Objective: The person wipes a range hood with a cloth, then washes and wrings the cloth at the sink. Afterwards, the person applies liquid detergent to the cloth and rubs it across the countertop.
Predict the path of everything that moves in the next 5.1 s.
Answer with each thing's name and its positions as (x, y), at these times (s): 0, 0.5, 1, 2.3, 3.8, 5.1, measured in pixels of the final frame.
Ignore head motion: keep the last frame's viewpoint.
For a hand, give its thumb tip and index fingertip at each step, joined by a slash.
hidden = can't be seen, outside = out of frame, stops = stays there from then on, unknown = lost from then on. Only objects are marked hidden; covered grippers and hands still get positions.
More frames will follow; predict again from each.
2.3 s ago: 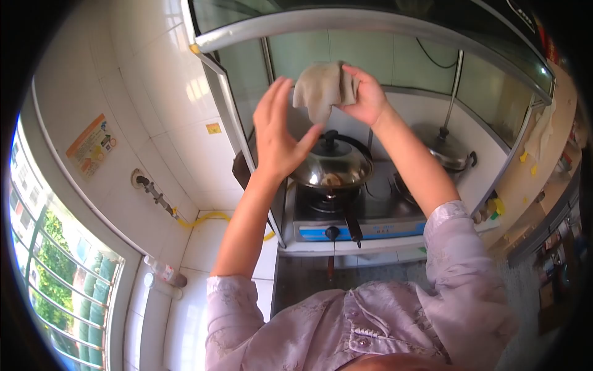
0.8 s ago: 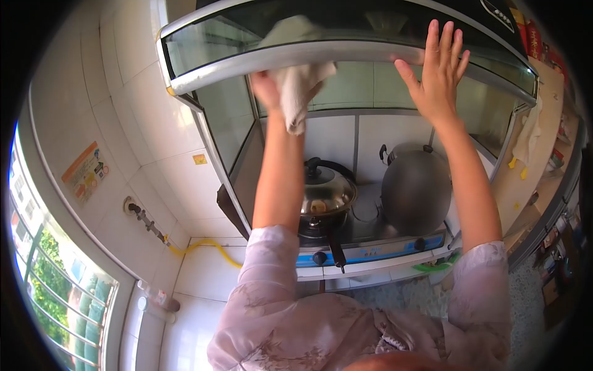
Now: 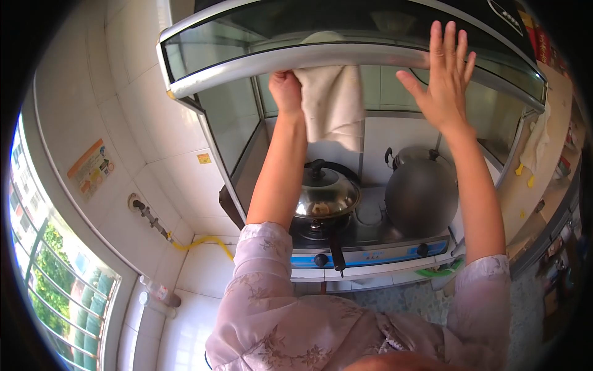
beige cleaning cloth: (332, 97) (267, 90) (394, 96) (331, 87) (194, 112) (328, 188)
left hand: (284, 56)/(309, 43) (239, 67)/(261, 50) (345, 43)/(364, 42) (300, 44)/(310, 40) (247, 45)/(250, 47) (306, 143)/(306, 141)

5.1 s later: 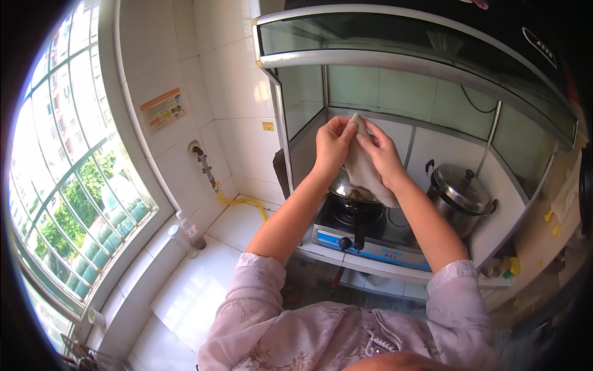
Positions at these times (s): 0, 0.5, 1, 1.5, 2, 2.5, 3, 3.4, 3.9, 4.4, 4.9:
beige cleaning cloth: (364, 165) (373, 85) (380, 79) (351, 76) (336, 38) (322, 43) (287, 76) (310, 66) (373, 131) (386, 217) (424, 303)
left hand: (354, 125)/(355, 124) (296, 123)/(274, 103) (286, 124)/(274, 104) (286, 127)/(275, 105) (287, 127)/(276, 105) (287, 128)/(277, 105) (288, 128)/(277, 106) (289, 128)/(278, 106) (302, 130)/(286, 113) (388, 212)/(394, 205) (435, 293)/(435, 292)
right hand: (359, 133)/(359, 119) (372, 40)/(356, 37) (354, 56)/(348, 45) (327, 51)/(321, 46) (331, 30)/(324, 22) (317, 26)/(314, 19) (281, 40)/(278, 35) (295, 30)/(294, 22) (379, 93)/(375, 90) (418, 182)/(429, 167) unknown

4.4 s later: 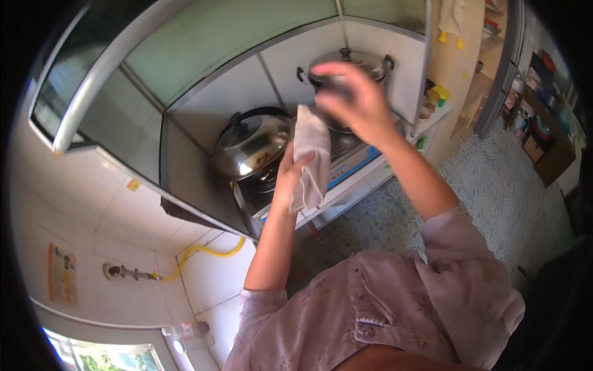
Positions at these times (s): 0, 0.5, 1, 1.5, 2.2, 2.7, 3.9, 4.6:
beige cleaning cloth: (311, 158) (409, 189) (467, 193) (482, 174) (534, 262) outside hidden hidden
left hand: (311, 153)/(307, 139) (413, 174)/(409, 172) (471, 184)/(464, 182) (484, 163)/(478, 163) (537, 261)/(536, 264) outside unknown

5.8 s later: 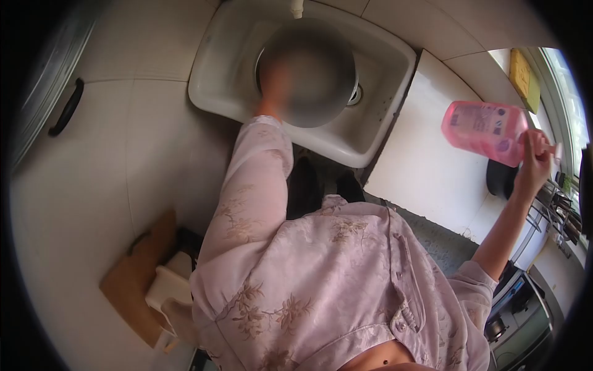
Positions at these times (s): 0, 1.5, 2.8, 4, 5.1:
beige cleaning cloth: hidden (312, 74) (335, 74) (340, 90) (408, 95)
pink detergent pump bottle: (488, 131) (465, 116) stops
left hand: (279, 69)/(274, 60) (297, 71)/(289, 65) (339, 73)/(328, 76) (345, 97)/(338, 88) (383, 60)/(411, 73)
right hand: (527, 133)/(533, 131) (331, 76)/(329, 80) (330, 76)/(321, 77) (333, 79)/(329, 79) (429, 105)/(446, 80)

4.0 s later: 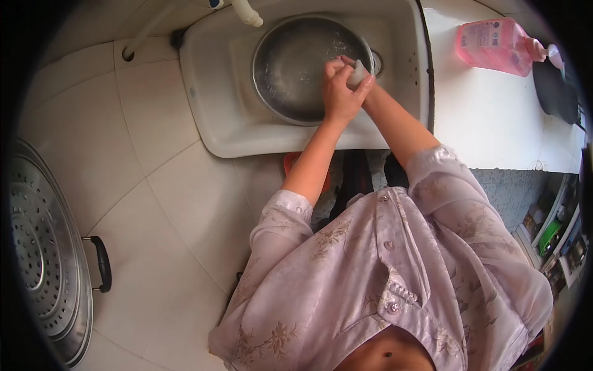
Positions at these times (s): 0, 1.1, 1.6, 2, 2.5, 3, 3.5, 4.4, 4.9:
beige cleaning cloth: (357, 73) (421, 52) (500, 59) (471, 51) (497, 51) (505, 38) (496, 48) (491, 102) (394, 60)
left hand: (366, 77)/(352, 69) (395, 27)/(430, 25) (446, 16)/(500, 28) (439, 10)/(480, 22) (462, 3)/(498, 14) outside/(510, 12) (468, 8)/(498, 17) (505, 67)/(517, 93) (360, 70)/(359, 52)
right hand: (340, 58)/(335, 60) (472, 62)/(473, 19) (530, 103)/(530, 68) (506, 92)/(501, 75) unknown

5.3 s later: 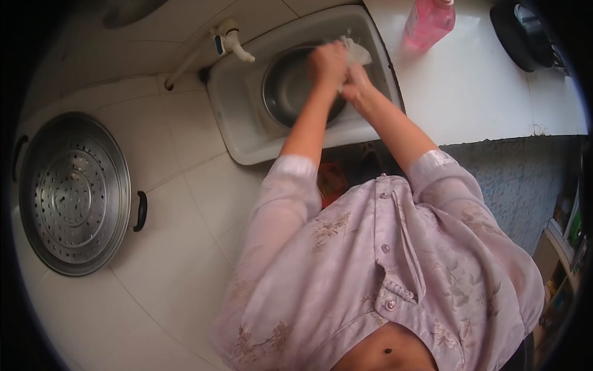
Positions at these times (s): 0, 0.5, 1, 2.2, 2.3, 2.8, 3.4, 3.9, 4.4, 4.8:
beige cleaning cloth: (355, 53) (349, 65) (339, 74) (343, 63) (358, 66) (367, 55) (338, 69) (347, 71) stops
left hand: (347, 52)/(341, 60) (335, 45)/(335, 51) (334, 48)/(339, 54) (322, 49)/(333, 52) (350, 66)/(350, 69) (352, 55)/(349, 61) (317, 56)/(325, 55) (337, 38)/(338, 52) (350, 52)/(349, 63) (353, 55)/(350, 66)
right hand: (339, 50)/(333, 52) (340, 51)/(336, 55) (349, 49)/(331, 54) (360, 43)/(344, 42) (361, 42)/(349, 42) (339, 56)/(336, 62) (360, 36)/(342, 39) (342, 54)/(334, 55) (351, 54)/(346, 58) (348, 60)/(342, 65)

